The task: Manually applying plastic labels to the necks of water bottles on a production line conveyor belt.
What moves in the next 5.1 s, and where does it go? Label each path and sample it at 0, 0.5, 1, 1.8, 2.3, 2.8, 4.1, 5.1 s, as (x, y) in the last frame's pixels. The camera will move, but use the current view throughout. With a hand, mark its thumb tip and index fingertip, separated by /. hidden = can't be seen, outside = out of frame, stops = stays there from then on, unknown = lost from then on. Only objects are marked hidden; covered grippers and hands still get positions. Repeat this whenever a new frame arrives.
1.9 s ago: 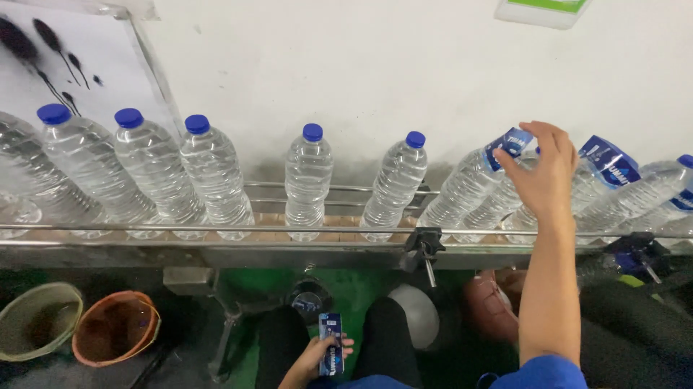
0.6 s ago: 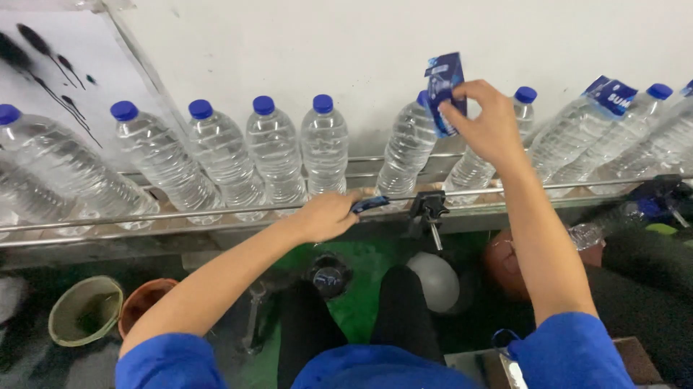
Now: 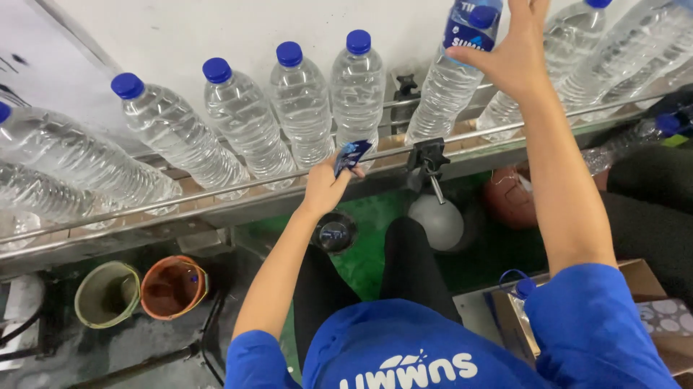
stack of blue labels: (350, 157) (352, 157) (370, 191) (382, 210) (372, 197) (353, 184) (357, 199) (357, 257)
blue sleeve label: (473, 26) (520, 61) (624, 56) (624, 56) (624, 56) hidden hidden hidden
blue sleeve label: hidden hidden hidden hidden (411, 187) hidden (550, 59) (645, 42)
left hand: (346, 171)/(361, 173) (354, 168)/(361, 157) (387, 194)/(383, 194) (394, 218)/(401, 207) (392, 187)/(399, 194) (348, 183)/(350, 165) (374, 205)/(369, 203) (370, 251)/(375, 261)
right hand: (450, 47)/outside (490, 71)/(536, 36) (424, 166)/(452, 131) unknown

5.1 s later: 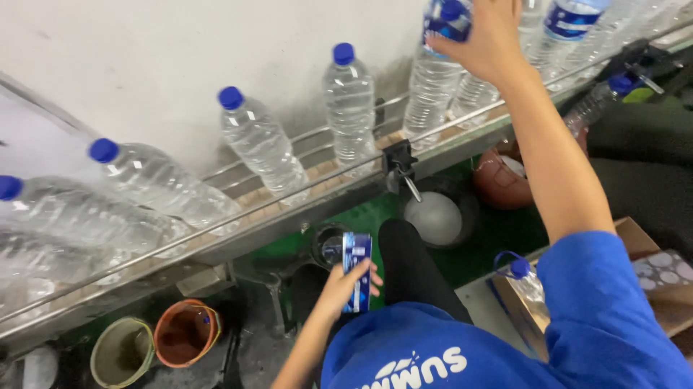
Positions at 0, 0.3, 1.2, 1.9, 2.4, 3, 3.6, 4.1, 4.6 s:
stack of blue labels: (356, 270) (343, 294) (356, 274) hidden hidden (365, 271) (396, 306) (385, 289) (372, 267)
blue sleeve label: (447, 23) (477, 28) outside outside outside outside outside outside hidden
blue sleeve label: hidden hidden (373, 236) (433, 62) (472, 72) outside stops
blue sleeve label: hidden hidden hidden hidden hidden (393, 227) (432, 49) (504, 19) outside
left hand: (368, 262)/(375, 271) (352, 295)/(361, 288) (362, 263)/(373, 268) unknown
right hand: (430, 43)/outside (461, 31)/outside (384, 249)/(382, 243) (411, 79)/(451, 28) (450, 91)/(483, 59) (389, 238)/(386, 234) (404, 88)/(455, 20) (436, 66)/outside (475, 77)/(546, 24)

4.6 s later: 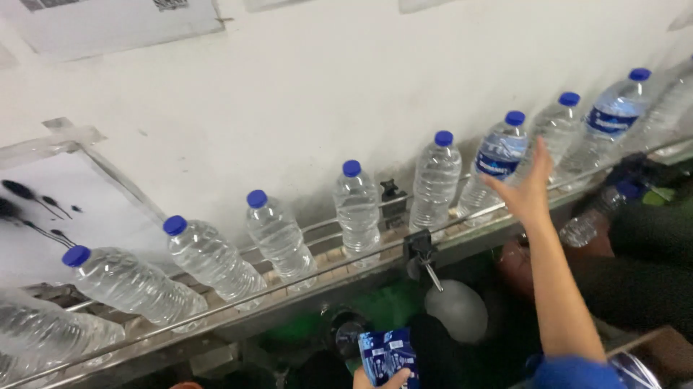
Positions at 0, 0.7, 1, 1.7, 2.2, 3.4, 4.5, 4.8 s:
stack of blue labels: (389, 358) (397, 357) (414, 368) (378, 356) (369, 341) (376, 358) (379, 359) (377, 363)
blue sleeve label: hidden (407, 213) (421, 143) (624, 96) stops
blue sleeve label: hidden hidden hidden hidden (393, 321) (483, 124) (539, 128) (555, 121)
left hand: (409, 366)/(386, 361) (409, 353)/(415, 374) (431, 378)/(427, 385) (393, 357)/(394, 353) (373, 332)/(379, 331) (391, 356)/(393, 370) (395, 364)/(399, 367) (393, 365)/(394, 365)
right hand: (483, 177)/(542, 138) (429, 237)/(428, 227) (431, 148)/(433, 126) (468, 172)/(512, 128) (403, 346)/(399, 342) (473, 124)/(498, 99) (531, 115)/(557, 110) (566, 95)/(605, 93)

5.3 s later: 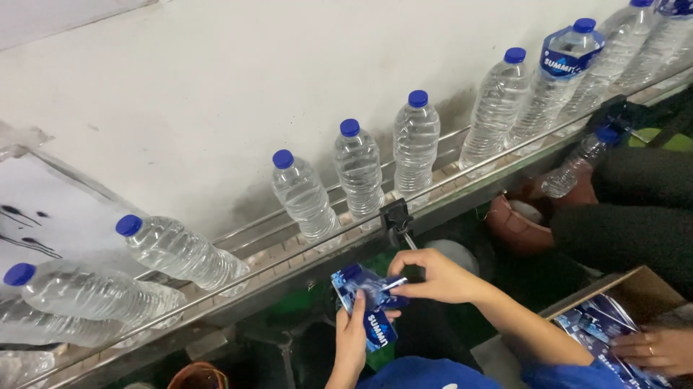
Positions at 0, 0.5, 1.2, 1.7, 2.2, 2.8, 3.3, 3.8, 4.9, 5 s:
stack of blue labels: (365, 308) (385, 336) (378, 343) (374, 345) (377, 343) (361, 313) (386, 335) (382, 343) (351, 321) (362, 331)
blue sleeve label: (384, 290) (471, 64) (530, 54) (586, 24) (572, 38) (551, 52) (551, 52) (551, 52) hidden hidden
blue sleeve label: hidden hidden hidden hidden hidden (370, 298) (415, 101) (463, 96) (520, 85) (520, 85)
blue sleeve label: hidden hidden hidden hidden hidden hidden hidden hidden (333, 303) (334, 283)
left hand: (362, 290)/(384, 296) (395, 324)/(404, 338) (386, 330)/(399, 342) (383, 333)/(395, 344) (389, 348)/(397, 340) (359, 303)/(371, 304) (401, 330)/(406, 342) (399, 336)/(404, 348) (352, 305)/(367, 304) (365, 312)/(384, 324)
right hand: (392, 292)/(394, 285) (489, 74)/(490, 66) (540, 46)/(560, 34) (611, 11)/(617, 22) (572, 40)/outside (393, 298)/(391, 293) (415, 101)/(424, 61) (453, 102)/(524, 61) (377, 312)/(374, 308) (382, 292)/(373, 281)

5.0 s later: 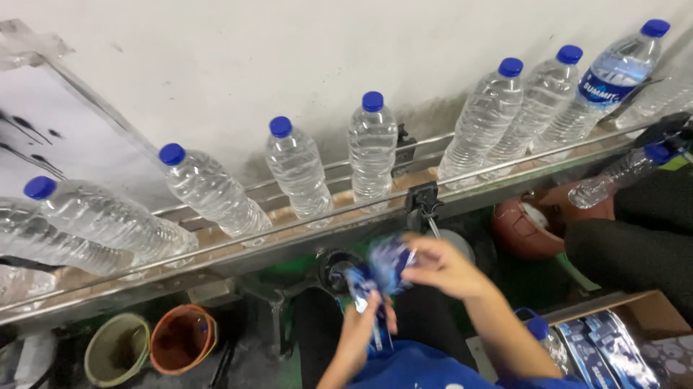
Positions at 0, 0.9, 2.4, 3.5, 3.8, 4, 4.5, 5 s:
stack of blue labels: (368, 308) (358, 301) (386, 313) (393, 319) (395, 327) (396, 332) (371, 305) (342, 296)
blue sleeve label: (391, 263) outside outside outside hidden hidden hidden hidden
blue sleeve label: hidden hidden (502, 109) (639, 72) (639, 72) (639, 72) (639, 72) hidden
blue sleeve label: hidden hidden hidden (462, 61) (460, 91) (484, 113) (508, 110) (508, 110)
left hand: (375, 291)/(391, 305) (373, 297)/(377, 294) (401, 325)/(406, 318) (405, 320)/(401, 331) unknown
right hand: (403, 275)/(396, 263) (370, 321)/(381, 303) (474, 132)/(540, 78) (433, 106)/(440, 96) (428, 127)/(462, 76) (444, 137)/(479, 104) (483, 152)/(523, 121) (373, 282)/(370, 276)

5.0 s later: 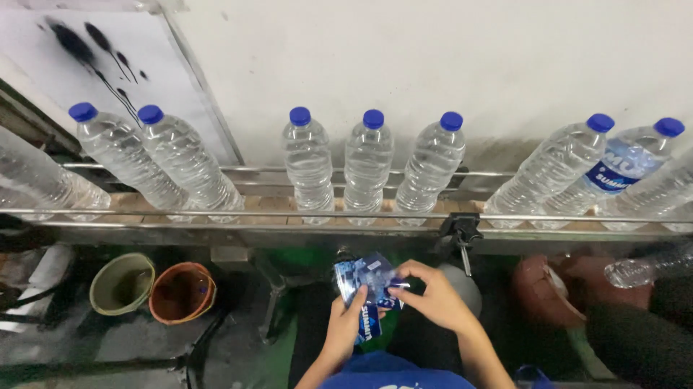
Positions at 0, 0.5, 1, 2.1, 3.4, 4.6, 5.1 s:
stack of blue labels: (360, 303) (403, 339) (402, 331) (366, 297) (375, 323) (365, 321) (367, 330)
blue sleeve label: (376, 277) (494, 122) (520, 154) (624, 167) (624, 167) hidden hidden
blue sleeve label: hidden hidden hidden (411, 290) (600, 161) outside outside
blue sleeve label: hidden hidden hidden hidden hidden (535, 129) (572, 162)
left hand: (370, 291)/(380, 294) (410, 352)/(399, 356) (408, 348)/(398, 351) (376, 293)/(391, 305) (387, 333)/(394, 330) (375, 319)/(381, 330) (378, 335)/(387, 330)
right hand: (397, 298)/(395, 290) (472, 137)/(499, 100) (493, 170)/(566, 119) (409, 302)/(410, 296) (566, 174)/(649, 148) (515, 131)/(552, 100) (544, 162)/(632, 139)

